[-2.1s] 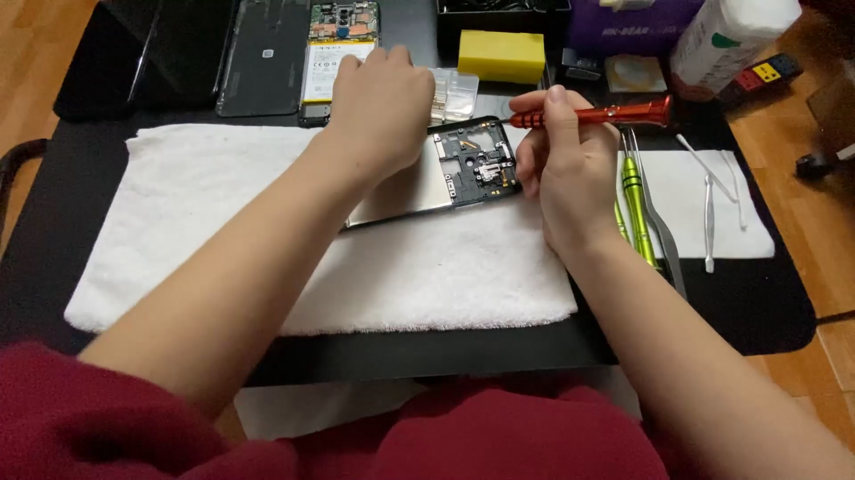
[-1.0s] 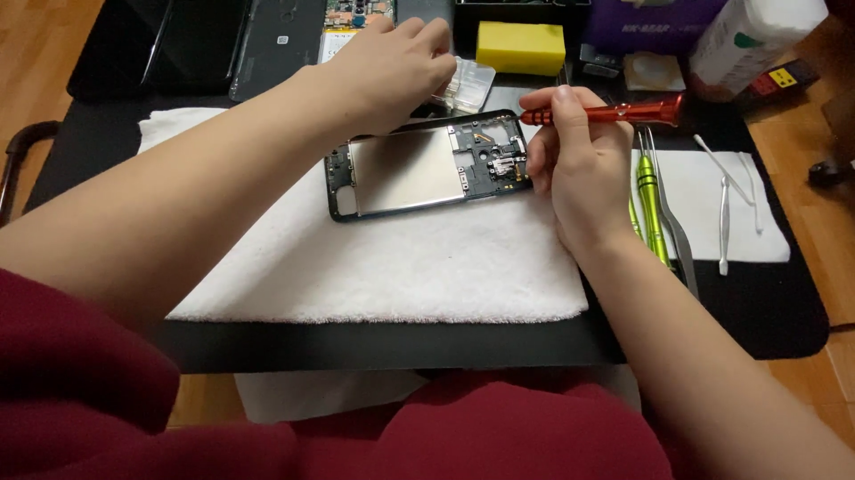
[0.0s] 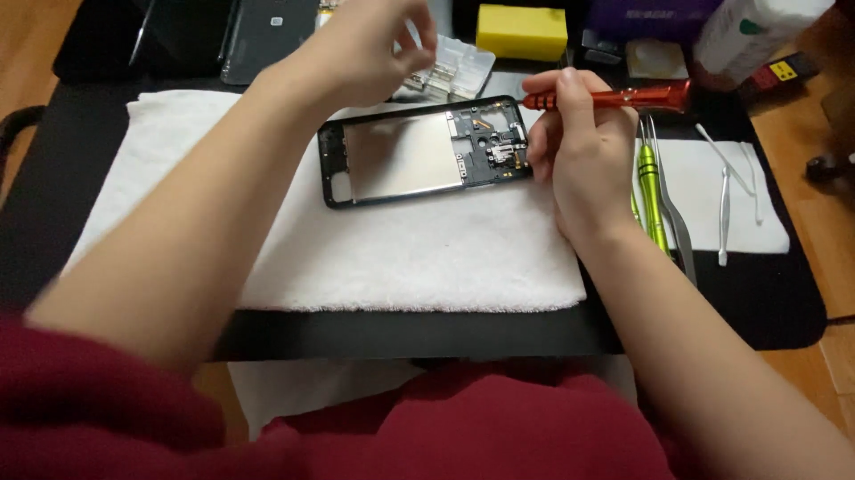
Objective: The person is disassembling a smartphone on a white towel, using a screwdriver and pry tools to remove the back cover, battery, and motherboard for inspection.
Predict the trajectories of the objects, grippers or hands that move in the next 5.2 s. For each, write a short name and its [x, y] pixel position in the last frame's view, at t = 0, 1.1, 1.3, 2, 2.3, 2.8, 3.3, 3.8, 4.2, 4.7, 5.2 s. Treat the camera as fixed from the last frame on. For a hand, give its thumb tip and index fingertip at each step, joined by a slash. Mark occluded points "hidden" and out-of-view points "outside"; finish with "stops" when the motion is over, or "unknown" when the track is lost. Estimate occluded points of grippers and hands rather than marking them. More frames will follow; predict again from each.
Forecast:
red screwdriver: [601, 99] [602, 89] [604, 88] [606, 86] [605, 86] [604, 84] [585, 33] [527, 37] [528, 50] [523, 61] [526, 68]
left hand: [427, 56]/[427, 53] [483, 128]/[467, 105] [481, 124]/[468, 100] [483, 135]/[478, 91] [483, 138]/[479, 91] [484, 145]/[486, 94] [476, 129]/[477, 88] [445, 150]/[491, 113] [453, 161]/[492, 127] [452, 167]/[487, 137] [477, 164]/[488, 132]
right hand: [566, 73]/[524, 94] [590, 60]/[548, 97] [584, 64]/[548, 96] [576, 58]/[549, 98] [572, 63]/[550, 100] [570, 63]/[551, 103] [530, 48]/[538, 59] [488, 90]/[501, 77] [492, 104]/[499, 90] [491, 111]/[495, 99] [484, 108]/[533, 112]

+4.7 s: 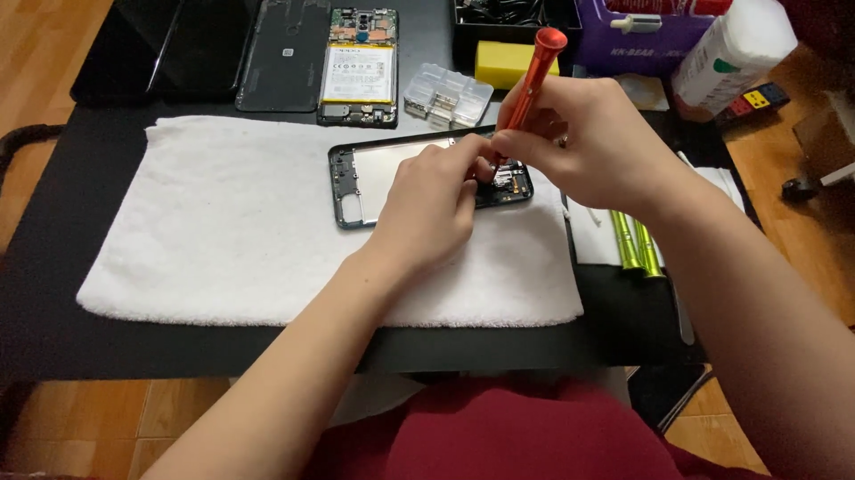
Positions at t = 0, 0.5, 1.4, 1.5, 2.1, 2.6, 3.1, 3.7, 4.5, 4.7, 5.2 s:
red screwdriver: [528, 97] [530, 103] [521, 104] [521, 98] [527, 101] [522, 98] [519, 99] [529, 105] [519, 103] [532, 103] outside
left hand: [460, 191]/[493, 163] [484, 189]/[493, 159] [487, 157]/[518, 150] [451, 155]/[498, 143] [506, 147]/[511, 138] [475, 142]/[511, 128] [505, 147]/[524, 139] [523, 154]/[501, 140] [531, 159]/[514, 138] [518, 149]/[521, 149] outside
right hand: [499, 141]/[502, 131] [491, 138]/[537, 142] [493, 128]/[505, 126] [485, 116]/[518, 123] [475, 115]/[535, 142] [482, 111]/[524, 125] [486, 110]/[524, 119] [486, 106]/[535, 133] [481, 117]/[529, 130] [493, 121]/[540, 130] [182, 434]/[37, 335]

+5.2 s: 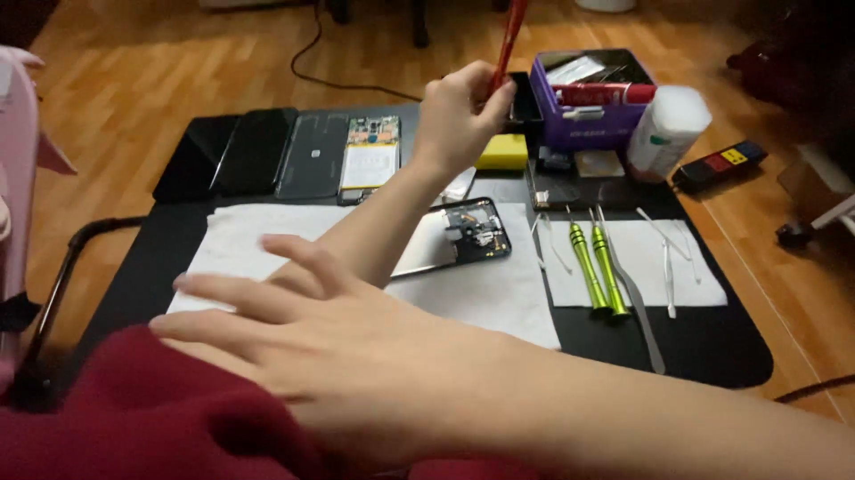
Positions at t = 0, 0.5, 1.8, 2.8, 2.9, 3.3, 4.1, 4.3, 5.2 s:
red screwdriver: [505, 56] [441, 49] [449, 112] [559, 207] [557, 213] [556, 218] [566, 215] stops
left hand: [513, 85]/[504, 98] [435, 60]/[437, 77] [832, 412]/outside [421, 177]/[442, 182] [424, 188]/[447, 184] [469, 194]/[442, 163] [408, 182]/[436, 157] [413, 180]/[431, 159] [412, 183]/[423, 174]
right hand: [243, 421]/[161, 345] [212, 472]/[149, 424] [438, 93]/[442, 103] [576, 180]/[546, 202] [572, 186]/[545, 209] [569, 193]/[544, 214] [587, 190]/[558, 214] stops

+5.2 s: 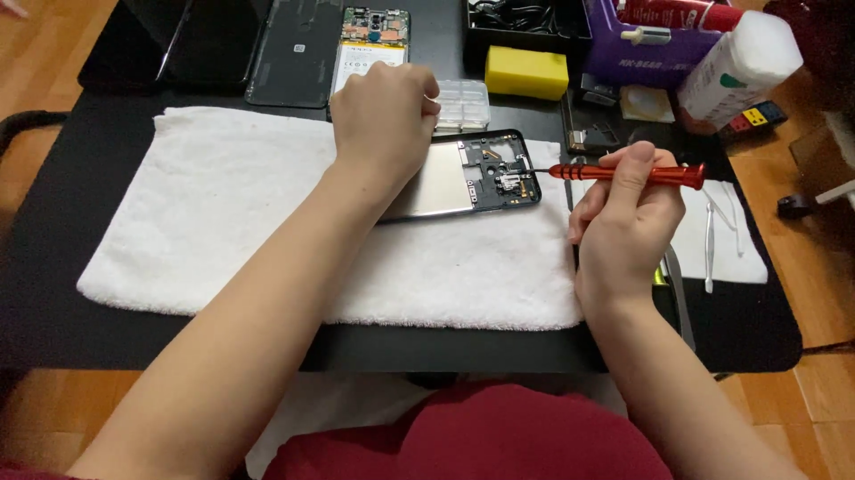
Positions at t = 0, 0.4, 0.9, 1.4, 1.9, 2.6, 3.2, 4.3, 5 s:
red screwdriver: [617, 173] [623, 169] [633, 165] [646, 163] [657, 169] [688, 125] [653, 132] [563, 191] [523, 217]
left hand: [416, 109]/[430, 100] [508, 227]/[495, 124] [502, 224]/[493, 114] [408, 107]/[362, 34] [476, 178]/[451, 95] [472, 238]/[457, 131] [474, 239]/[454, 132] [477, 237]/[456, 125] [438, 132]/[460, 116]
right hand: [647, 145]/[610, 171] [650, 143]/[612, 166] [661, 145]/[628, 159] [651, 147]/[622, 158] [680, 152]/[647, 149] [655, 160]/[654, 162] [632, 155]/[644, 166] [533, 223]/[537, 228] [491, 219]/[490, 216]

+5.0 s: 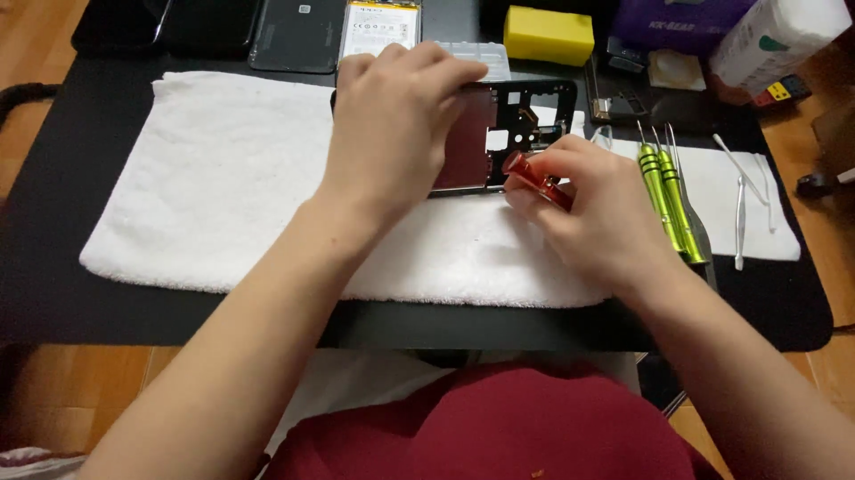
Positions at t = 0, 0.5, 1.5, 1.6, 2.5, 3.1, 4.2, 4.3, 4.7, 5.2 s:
red screwdriver: [548, 188] [518, 180] [509, 184] [508, 184] [498, 183] [496, 188] [526, 159] [516, 165] [509, 166] [563, 166]
left hand: [460, 93]/[484, 75] [465, 81]/[483, 65] [395, 118]/[385, 83] [393, 116]/[385, 79] [393, 118]/[383, 86] [393, 120]/[384, 87] [393, 116]/[386, 81] [393, 114]/[389, 81] [393, 115]/[386, 80] [390, 108]/[384, 78]
right hand: [513, 190]/[512, 187] [481, 183]/[490, 199] [472, 183]/[466, 173] [473, 182]/[467, 171] [467, 181]/[467, 183] [475, 187]/[477, 182] [515, 165]/[492, 177] [505, 175]/[487, 187] [500, 175]/[485, 193] [551, 183]/[535, 157]

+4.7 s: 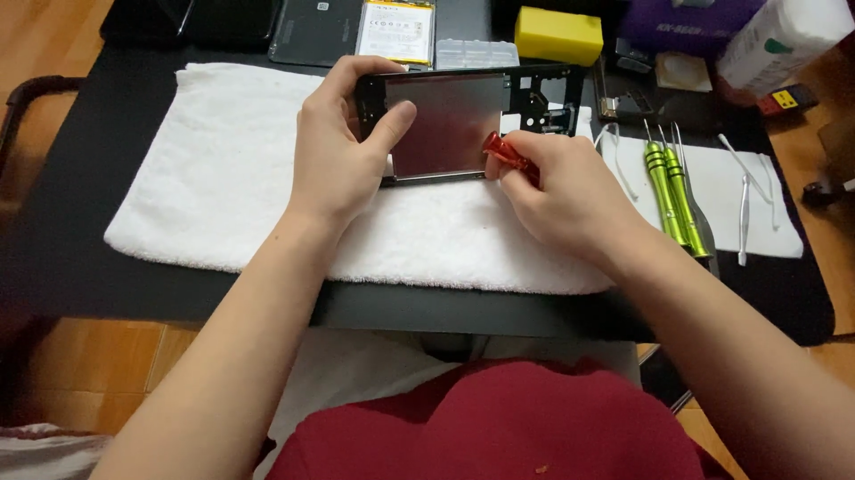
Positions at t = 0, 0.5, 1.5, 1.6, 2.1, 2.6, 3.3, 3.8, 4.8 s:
red screwdriver: [518, 160] [571, 161] hidden hidden [671, 166] stops
black phone midframe with metal plate: [469, 124] [469, 120] [342, 94] [343, 94] [340, 87] [339, 92] stops
opened phone body with battery: [397, 27] [397, 27] [397, 27] [397, 27] [394, 28] [397, 31] outside outside outside
left hand: [408, 109]/[402, 75] [405, 102]/[401, 73] [260, 47]/[257, 48] [259, 51]/[256, 50] stops
right hand: [509, 170]/[494, 188] [559, 178]/[544, 153] [403, 8]/outside [373, 11]/outside [406, 59]/outside [409, 66]/outside [424, 14]/outside [430, 0]/outside outside

